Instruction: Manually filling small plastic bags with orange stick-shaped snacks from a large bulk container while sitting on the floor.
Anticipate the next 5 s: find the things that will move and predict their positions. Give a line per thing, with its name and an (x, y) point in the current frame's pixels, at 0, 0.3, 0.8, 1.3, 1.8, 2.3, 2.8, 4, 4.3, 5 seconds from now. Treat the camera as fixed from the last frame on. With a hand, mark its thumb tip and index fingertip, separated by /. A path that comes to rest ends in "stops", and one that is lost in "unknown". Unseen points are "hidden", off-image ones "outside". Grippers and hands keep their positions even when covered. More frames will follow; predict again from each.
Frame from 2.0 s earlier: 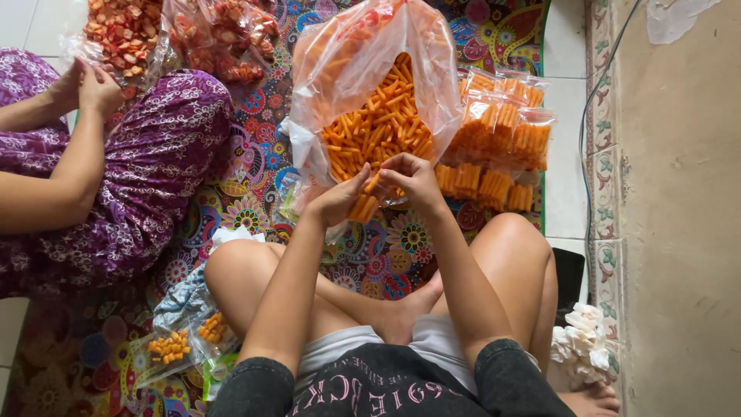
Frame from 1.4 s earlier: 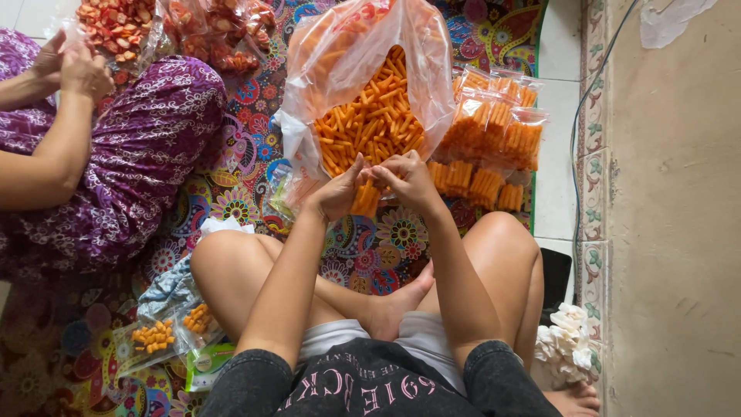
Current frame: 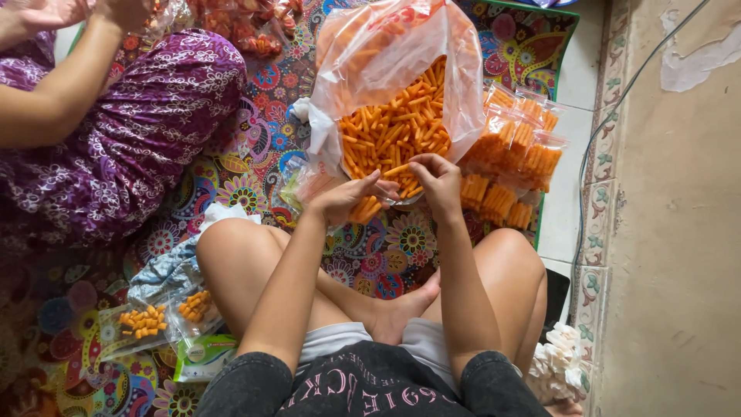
small clear plastic snack bag: (367, 207) (372, 209) (372, 209) (370, 217) (364, 225) (354, 221) (356, 215) (381, 207) (384, 208) (382, 217)
orange snack stick: (396, 170) (384, 189) hidden hidden hidden hidden hidden hidden hidden hidden
orange snack stick: hidden hidden hidden hidden hidden hidden (385, 150) (386, 186) hidden hidden
left hand: (381, 163)/(393, 194) (384, 172)/(394, 196) (380, 172)/(391, 192) (372, 168)/(380, 198) (352, 183)/(386, 197) (339, 181)/(374, 198) (341, 176)/(376, 188) (387, 164)/(403, 181) (386, 172)/(402, 189) (392, 177)/(403, 208)
right hand: (409, 165)/(409, 159) (392, 180)/(392, 176) (383, 192)/(384, 186) (370, 203)/(369, 197) (392, 158)/(396, 147) (387, 131)/(394, 128) (392, 142)/(394, 137) (393, 183)/(392, 175) (391, 190)/(392, 185) (405, 201)/(400, 194)

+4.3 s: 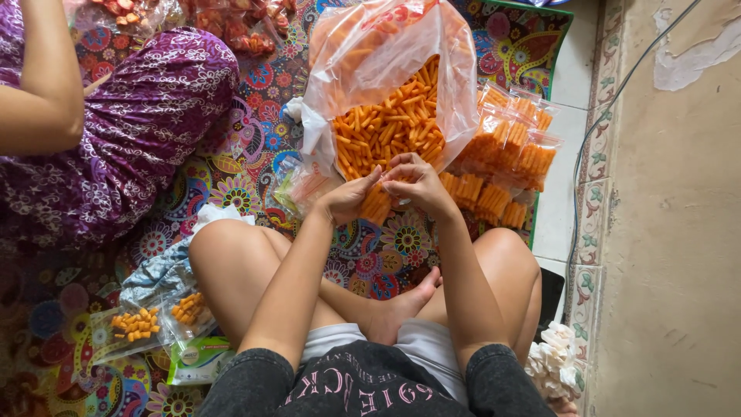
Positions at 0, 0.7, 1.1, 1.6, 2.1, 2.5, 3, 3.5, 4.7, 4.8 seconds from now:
small clear plastic snack bag: (376, 203) (375, 211) (373, 209) (375, 208) (375, 207) (383, 207) (379, 202) (383, 201) (385, 219) (386, 220)
left hand: (379, 167)/(396, 184) (384, 172)/(396, 203) (388, 170)/(397, 203) (390, 168)/(396, 198) (378, 167)/(391, 194) (389, 204)/(397, 198) (386, 197)/(391, 184) (391, 187)/(391, 182) (390, 199)/(388, 195) (390, 199)/(388, 196)
right hand: (384, 185)/(385, 180) (397, 196)/(393, 189) (400, 187)/(397, 184) (397, 185)/(395, 179) (388, 189)/(388, 188) (392, 193)/(397, 192) (391, 182)/(395, 166) (393, 183)/(393, 183) (389, 196)/(388, 199) (389, 197)/(389, 199)

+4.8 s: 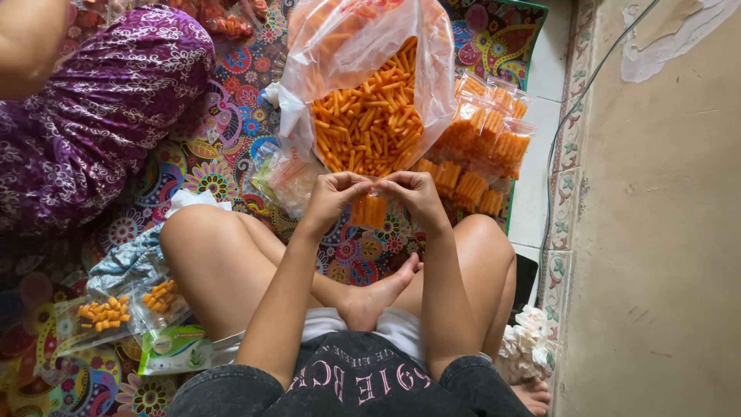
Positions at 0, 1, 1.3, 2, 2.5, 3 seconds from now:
small clear plastic snack bag: (369, 207) (520, 199) (498, 207) (467, 185) (470, 189) (471, 193)
left hand: (374, 186)/(372, 184) (329, 175)/(329, 172) (269, 174)/(271, 160) (301, 187)/(292, 164) (302, 197)/(293, 178) (298, 181)/(295, 181)
right hand: (373, 184)/(373, 186) (534, 182)/(537, 182) (515, 193)/(517, 193) (477, 189)/(485, 187) (487, 193)/(490, 191) (486, 197)/(489, 194)

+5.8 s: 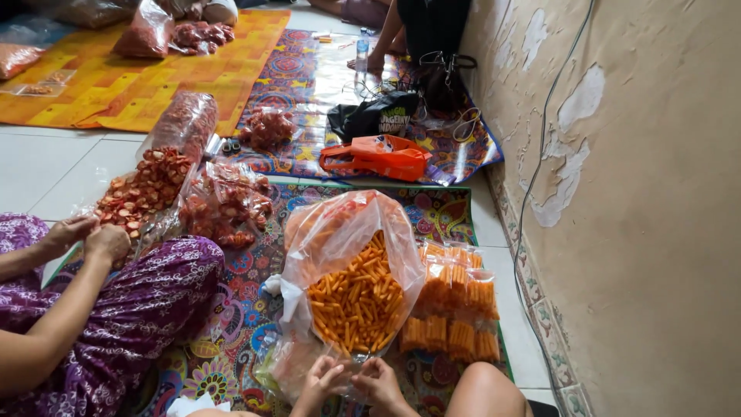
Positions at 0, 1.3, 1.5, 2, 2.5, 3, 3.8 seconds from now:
small clear plastic snack bag: (348, 378) (342, 383) (341, 386) (350, 397) (350, 389) stops
left hand: (339, 365)/(337, 365) (331, 371)/(338, 368) (339, 378)/(340, 377) (346, 393)/(347, 390) (349, 384)/(347, 377) (341, 385)/(341, 390) (352, 377)/(347, 374)
right hand: (355, 375)/(363, 369) (357, 380)/(353, 362) (357, 387)/(348, 369) (356, 389)/(353, 387) (350, 385)/(350, 385) (358, 380)/(359, 382) (353, 390)/(353, 385)

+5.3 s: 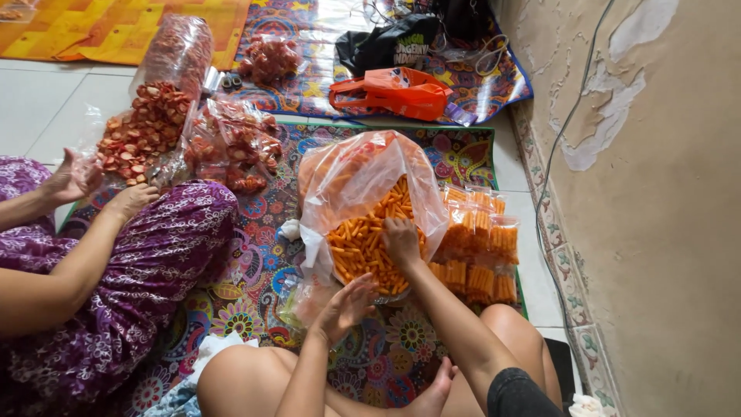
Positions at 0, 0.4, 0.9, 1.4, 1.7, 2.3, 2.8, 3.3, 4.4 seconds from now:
small clear plastic snack bag: (358, 302) (358, 307) (364, 315) (365, 309) (363, 310) (369, 323) (365, 323) (362, 323) (373, 330)
orange snack stick: hidden (372, 267) (374, 303) (368, 305) hidden hidden hidden hidden hidden
orange snack stick: hidden hidden hidden hidden hidden hidden (387, 245) (373, 279) (372, 319)
left hand: (355, 283)/(371, 275) (355, 282)/(372, 280) (367, 296)/(377, 294) (363, 292)/(374, 284) (367, 297)/(376, 282) (362, 290)/(381, 290) (360, 291)/(378, 292) (363, 296)/(374, 289) (370, 301)/(387, 310)
right hand: (383, 231)/(386, 226) (377, 267)/(378, 261) (378, 294)/(372, 291) (376, 295)/(368, 292) (383, 261)/(382, 247) (382, 255)/(384, 244) (390, 246)/(394, 243) (378, 281)/(383, 271) (376, 316)/(375, 308)

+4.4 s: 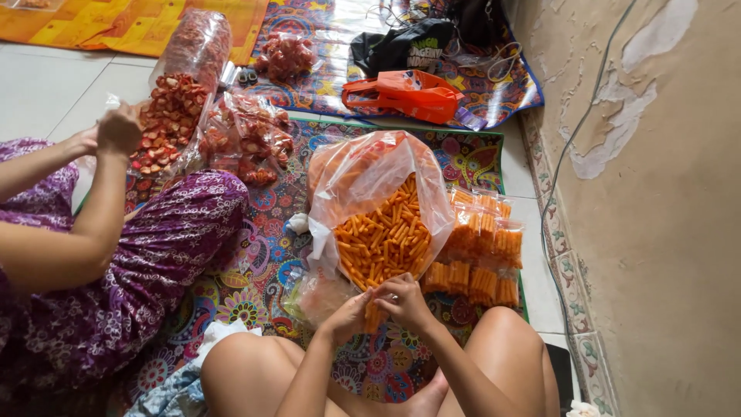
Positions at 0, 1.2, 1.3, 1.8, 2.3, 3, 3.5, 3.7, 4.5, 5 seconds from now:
orange snack stick: hidden hidden hidden (390, 268) (379, 294) (367, 301) (377, 305) (379, 305) (388, 288) (381, 296)
left hand: (370, 288)/(386, 299) (369, 288)/(379, 289) (367, 288)/(379, 289) (367, 287)/(380, 291) (373, 290)/(390, 299) (364, 284)/(383, 297) (378, 295)/(390, 304) (376, 296)/(389, 307) (375, 296)/(383, 284) (373, 295)/(384, 294)
right hand: (375, 302)/(375, 294) (388, 263)/(389, 261) (392, 262)/(393, 256) (398, 268)/(397, 262) (381, 287)/(384, 283) (374, 297)/(374, 290) (386, 295)/(386, 293) (386, 295)/(387, 294) (398, 276)/(397, 276) (390, 284)/(392, 285)

